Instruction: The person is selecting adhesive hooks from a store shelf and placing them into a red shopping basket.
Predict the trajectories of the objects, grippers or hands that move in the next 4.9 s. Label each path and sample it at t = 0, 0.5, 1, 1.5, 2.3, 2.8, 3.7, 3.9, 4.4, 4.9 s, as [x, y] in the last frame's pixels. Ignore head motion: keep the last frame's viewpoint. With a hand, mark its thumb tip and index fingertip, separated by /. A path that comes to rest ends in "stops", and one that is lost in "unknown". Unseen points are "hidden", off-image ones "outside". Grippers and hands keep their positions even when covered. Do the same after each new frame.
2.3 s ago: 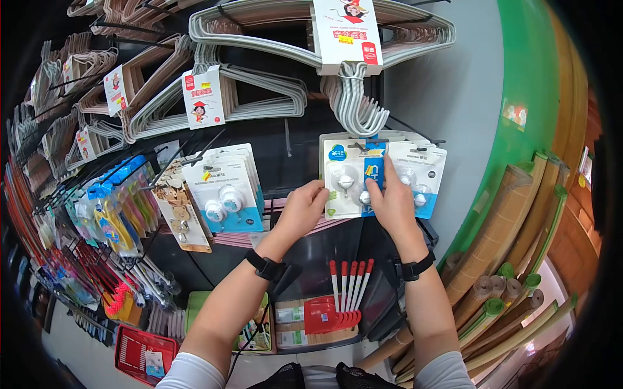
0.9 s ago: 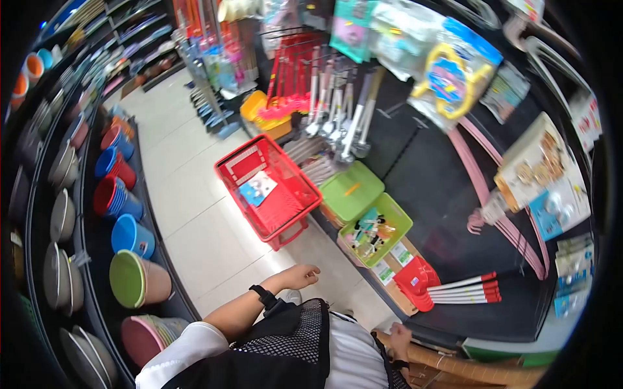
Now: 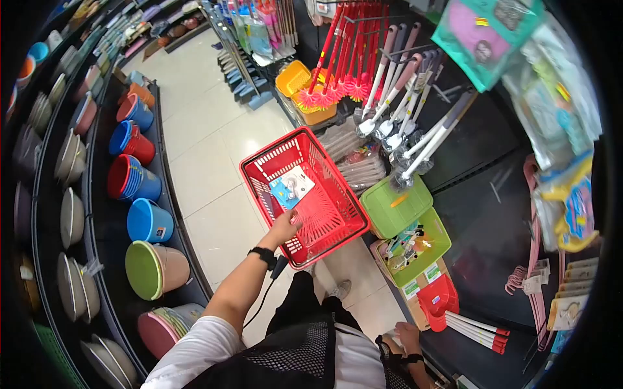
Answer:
white and blue suction hook pack: [291, 187] [287, 177] [291, 177] [293, 181] [411, 342] [471, 387] hidden hidden hidden hidden
left hand: [300, 223]/[295, 212] [284, 189]/[275, 177] [280, 188]/[276, 180] [282, 192]/[285, 193] [382, 346]/[383, 341] [448, 380]/[451, 372] unknown
right hand: [398, 324]/[396, 324] [375, 328]/[374, 330] [373, 312]/[371, 316] [374, 298]/[373, 299] [415, 349]/[417, 339] outside/[472, 388] unknown

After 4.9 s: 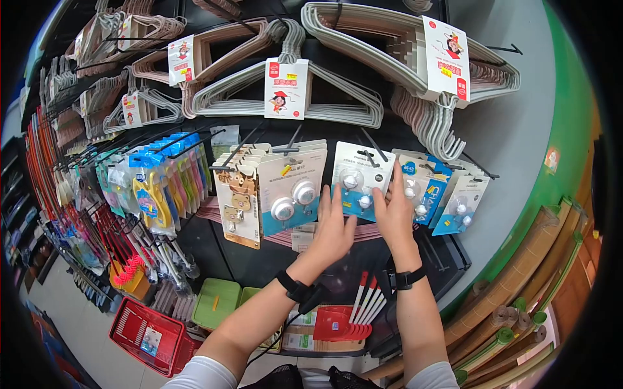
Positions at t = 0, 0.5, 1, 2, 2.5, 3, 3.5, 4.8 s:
white and blue suction hook pack: [360, 181] [343, 184] stops
left hand: [352, 219]/[334, 186] [336, 307]/[337, 280] [225, 362]/[224, 354] [153, 347]/[150, 341] [156, 346]/[156, 341] [162, 346]/[161, 345] [162, 346]/[154, 340] [145, 343]/[146, 338]
right hand: [377, 192]/[398, 164] [374, 233]/[385, 212] [368, 300]/[365, 291] [241, 364]/[246, 367] [236, 365]/[242, 368] [227, 361]/[231, 364] [224, 359]/[227, 361] [145, 338]/[153, 334]

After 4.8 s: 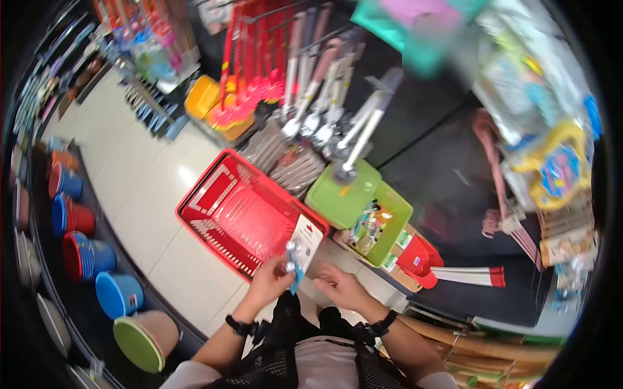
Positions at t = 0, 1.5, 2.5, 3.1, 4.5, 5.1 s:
white and blue suction hook pack: [302, 250] [561, 288] [564, 279] stops
hook pack with two round blue-patterned hooks: [569, 270] [569, 270] [569, 270] [569, 270] [569, 286] [489, 339]
left hand: [291, 275]/[286, 260] [558, 289]/[563, 278] [538, 309]/[549, 294] [435, 321]/[434, 311] [429, 332]/[426, 323] [455, 346]/[459, 328]
right hand: [318, 283]/[320, 269] [561, 299]/[561, 292] [555, 291]/[558, 283] [550, 302]/[554, 295] [562, 290]/[561, 285] [489, 333]/[487, 329]

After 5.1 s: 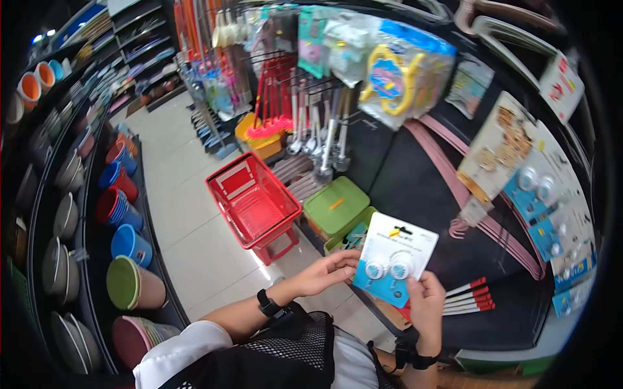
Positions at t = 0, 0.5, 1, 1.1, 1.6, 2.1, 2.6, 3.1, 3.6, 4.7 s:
hook pack with two round blue-patterned hooks: [394, 260] [270, 205] [247, 199] [251, 203] [263, 215] [258, 204] stops
hook pack with two round blue-patterned hooks: [535, 187] [535, 187] [535, 187] [535, 187] [535, 187] [535, 187] [535, 187] [535, 187] [524, 171] [354, 232]
left hand: [351, 270]/[362, 254] [252, 214]/[258, 209] [237, 201]/[240, 198] [243, 205]/[245, 202] [255, 216]/[255, 212] [256, 211]/[258, 209] [302, 197]/[306, 197] [486, 202]/[499, 178] [504, 206]/[511, 168] [330, 224]/[338, 225]
right hand: [413, 278]/[412, 275] [303, 235]/[305, 233] [294, 255]/[298, 258] [293, 258]/[297, 261] [289, 262]/[293, 266] [297, 255]/[300, 258] [451, 221]/[450, 218] [525, 194]/[540, 195] [528, 192]/[530, 190] [370, 251]/[374, 248]

